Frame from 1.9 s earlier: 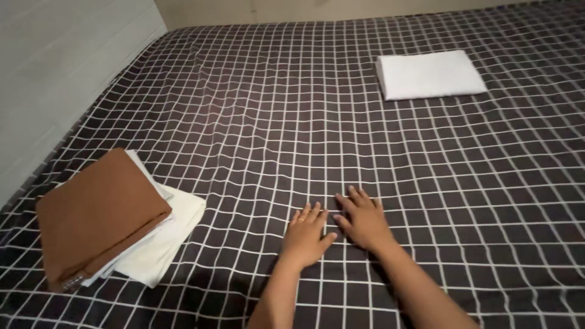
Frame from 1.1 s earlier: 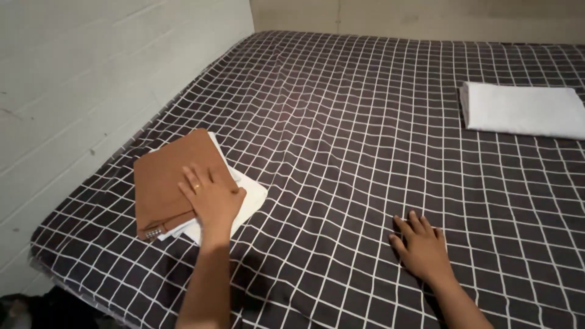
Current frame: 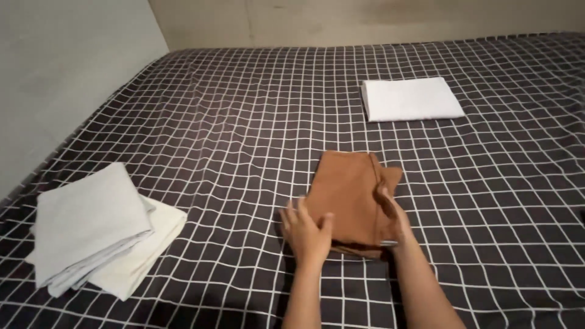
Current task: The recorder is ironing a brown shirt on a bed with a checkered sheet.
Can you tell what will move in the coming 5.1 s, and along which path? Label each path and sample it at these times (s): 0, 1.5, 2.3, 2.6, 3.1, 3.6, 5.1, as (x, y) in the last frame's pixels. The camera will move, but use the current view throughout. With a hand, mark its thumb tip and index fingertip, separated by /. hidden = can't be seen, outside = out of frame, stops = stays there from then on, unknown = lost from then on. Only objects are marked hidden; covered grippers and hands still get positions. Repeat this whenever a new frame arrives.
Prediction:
brown shirt with checkered trim: (352, 201) (392, 217) (388, 234) (386, 235) (396, 241) (402, 245) (359, 191)
left hand: (330, 215)/(301, 196) (328, 222)/(329, 208) (316, 210)/(307, 202) (320, 221)/(306, 205) (329, 215)/(327, 215) (338, 223)/(335, 211) outside
right hand: (384, 190)/(373, 190) (449, 221)/(474, 194) (472, 209)/(475, 193) (470, 217)/(477, 205) (466, 212)/(475, 204) (489, 203)/(500, 201) (481, 188)/(485, 177)

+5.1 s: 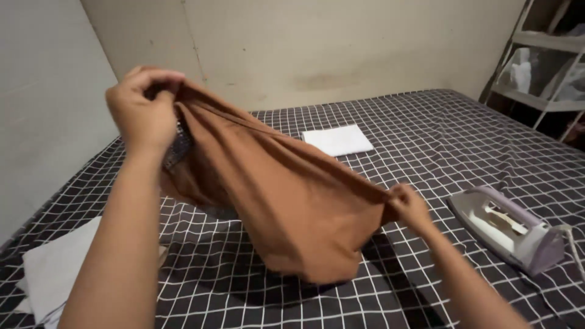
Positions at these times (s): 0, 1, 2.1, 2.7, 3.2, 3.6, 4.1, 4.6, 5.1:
brown shirt with checkered trim: (288, 196) (323, 193) (281, 98) (320, 186) (319, 196) (315, 197) stops
left hand: (169, 85)/(180, 76) (138, 135)/(139, 125) (150, 97)/(144, 91) (204, 261)/(204, 258) (196, 271)/(197, 268) (193, 271)/(192, 269) (191, 276)/(188, 272) (185, 281)/(180, 276) (172, 286)/(171, 282)
right hand: (390, 198)/(392, 190) (483, 114)/(486, 111) (451, 62)/(454, 73) (435, 219)/(431, 212) (431, 241)/(429, 232) (432, 238)/(435, 228) (443, 244)/(446, 234) (445, 251)/(449, 240) (446, 253)/(448, 242)

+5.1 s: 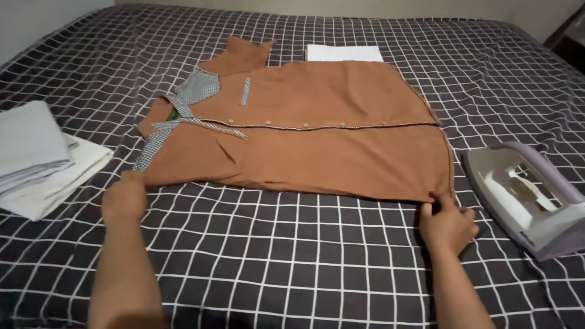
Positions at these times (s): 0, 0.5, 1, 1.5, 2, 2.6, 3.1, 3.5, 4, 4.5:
brown shirt with checkered trim: (303, 127) (305, 128) (307, 138) (311, 131) (315, 151) (304, 151) (292, 145) (308, 148) stops
purple and white iron: (525, 199) (525, 199) (525, 199) (525, 199) (525, 199) (525, 199) (525, 199) (525, 199) (525, 199) (513, 166)
left hand: (135, 186)/(135, 182) (139, 185)/(136, 177) (140, 205)/(146, 202) (156, 193)/(155, 183) (134, 220)/(135, 211) (159, 185)/(144, 190) (86, 191)/(106, 191) (185, 157)/(182, 155) (251, 204)/(255, 180) (243, 198)/(246, 176)
right hand: (427, 205)/(433, 195) (428, 207)/(433, 199) (429, 220)/(441, 210) (436, 203)/(436, 194) (456, 234)/(448, 223) (246, 172)/(250, 179) (195, 208)/(174, 197) (248, 189)/(247, 179) (402, 175)/(412, 157) (511, 147)/(543, 158)

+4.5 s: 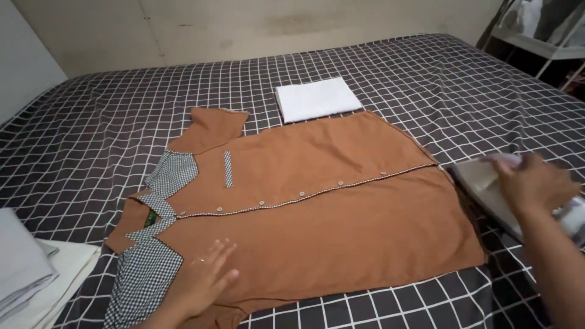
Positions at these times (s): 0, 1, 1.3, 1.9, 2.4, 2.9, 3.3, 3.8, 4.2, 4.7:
purple and white iron: (512, 194) (362, 196) (421, 184) (339, 217) (431, 187) (327, 230) (419, 184) (336, 221) (379, 199) (359, 210)
left hand: (234, 275)/(231, 246) (186, 260)/(176, 234) (188, 260)/(178, 234) (187, 259)/(177, 235) (188, 260)/(177, 235) (187, 260)/(176, 235) (186, 262)/(174, 240) (186, 263)/(175, 238) stops
right hand: (494, 161)/(526, 166) (334, 193)/(354, 177) (388, 175)/(412, 164) (307, 230)/(320, 194) (396, 182)/(416, 160) (303, 246)/(312, 206) (389, 181)/(410, 157) (321, 233)/(327, 197) (356, 192)/(371, 168) (340, 215)/(351, 182)

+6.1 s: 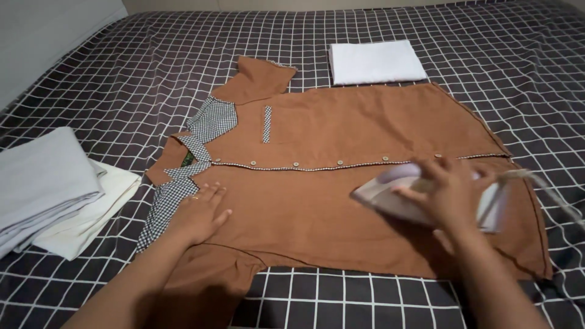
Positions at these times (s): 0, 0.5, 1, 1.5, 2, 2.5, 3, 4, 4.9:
purple and white iron: (431, 195) (464, 196) (416, 212) (450, 199) (427, 196) (412, 207) (459, 197) (412, 225) (425, 194)
right hand: (396, 191)/(415, 162) (421, 185)/(447, 161) (378, 207)/(399, 180) (407, 193)/(435, 167) (385, 189)/(410, 164) (372, 202)/(398, 181) (413, 184)/(439, 162) (375, 224)/(397, 196) (386, 201)/(406, 169)

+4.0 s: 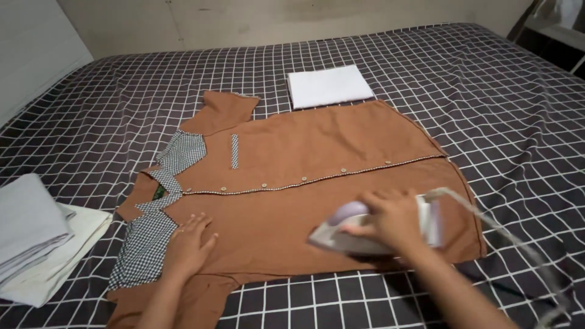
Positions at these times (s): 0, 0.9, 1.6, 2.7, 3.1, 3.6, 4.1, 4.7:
purple and white iron: (378, 227) (387, 197) (408, 181) (400, 191) (480, 176) (401, 192) (478, 178) (394, 198)
left hand: (214, 236)/(207, 218) (214, 238)/(206, 220) (221, 235)/(213, 218) (281, 239)/(276, 214) stops
right hand: (345, 231)/(361, 201) (355, 208)/(368, 177) (381, 190)/(393, 160) (373, 199)/(382, 170) (440, 174)/(463, 151) (376, 202)/(384, 171) (442, 171)/(463, 151) (366, 208)/(373, 178)

